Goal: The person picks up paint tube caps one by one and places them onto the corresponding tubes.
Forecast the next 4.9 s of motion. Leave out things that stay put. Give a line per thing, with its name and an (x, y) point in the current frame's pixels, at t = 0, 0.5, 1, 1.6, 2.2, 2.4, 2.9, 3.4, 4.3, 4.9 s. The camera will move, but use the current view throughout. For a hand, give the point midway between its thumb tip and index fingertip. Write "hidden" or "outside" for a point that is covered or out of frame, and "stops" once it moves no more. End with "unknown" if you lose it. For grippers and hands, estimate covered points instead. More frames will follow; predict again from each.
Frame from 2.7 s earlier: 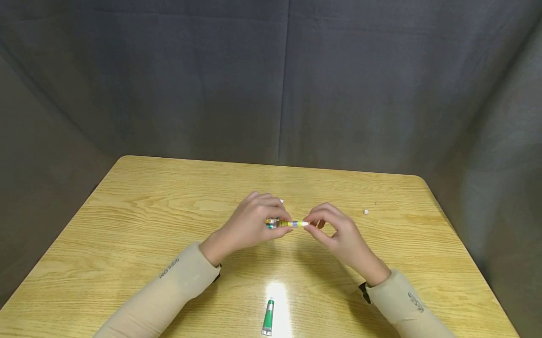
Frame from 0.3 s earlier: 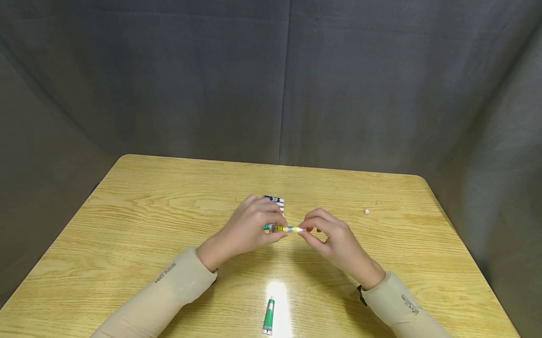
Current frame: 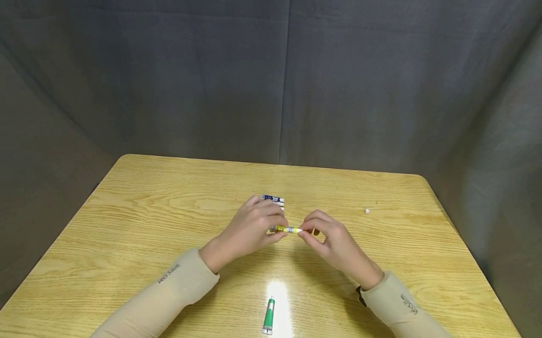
yellow paint tube: (283, 229) (282, 231) (277, 232) (274, 234) stops
small white cap: (300, 230) (298, 232) (289, 232) (285, 235) stops
left hand: (287, 228) (285, 229) (278, 231) (276, 232) (272, 233) (272, 233) (271, 233) (272, 232) (276, 245) (280, 275)
right hand: (298, 229) (298, 231) (313, 221) (336, 211) (366, 204) (363, 207) (357, 210) (358, 211) (361, 209) (359, 213)

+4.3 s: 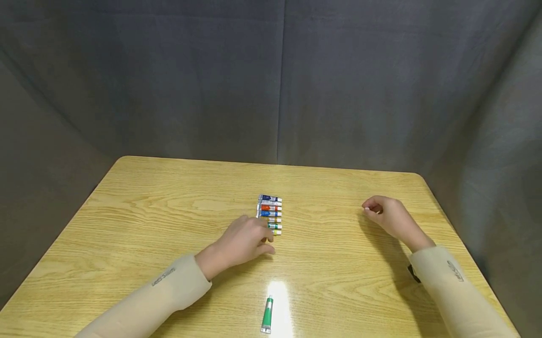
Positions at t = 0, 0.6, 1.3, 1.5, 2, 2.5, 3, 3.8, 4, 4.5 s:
green paint tube: (268, 315) (268, 315) (262, 317) (263, 316) (251, 309) (251, 284) (249, 260) (254, 240) (258, 235) (266, 227)
small white cap: (367, 208) (364, 213) (357, 216) (355, 217) (354, 218) (353, 217) (352, 216) (345, 217) (342, 218) (331, 219)
left hand: (274, 245) (279, 274) (272, 295) (270, 295) (264, 292) (258, 279) (260, 257) (266, 238) (269, 234) (277, 226)
right hand: (359, 208) (356, 212) (350, 216) (348, 216) (347, 216) (347, 216) (344, 215) (341, 216) (338, 216) (326, 217)

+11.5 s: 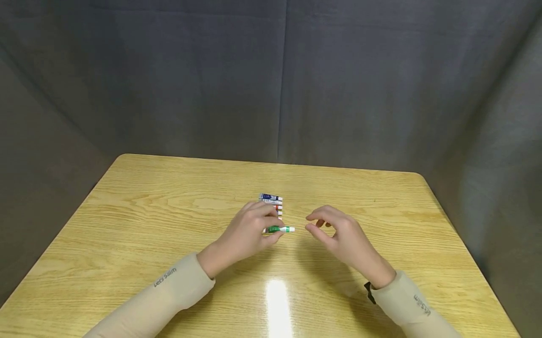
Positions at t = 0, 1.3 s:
small white cap: (292, 229) (279, 237)
left hand: (284, 228) (273, 238)
right hand: (306, 222) (324, 212)

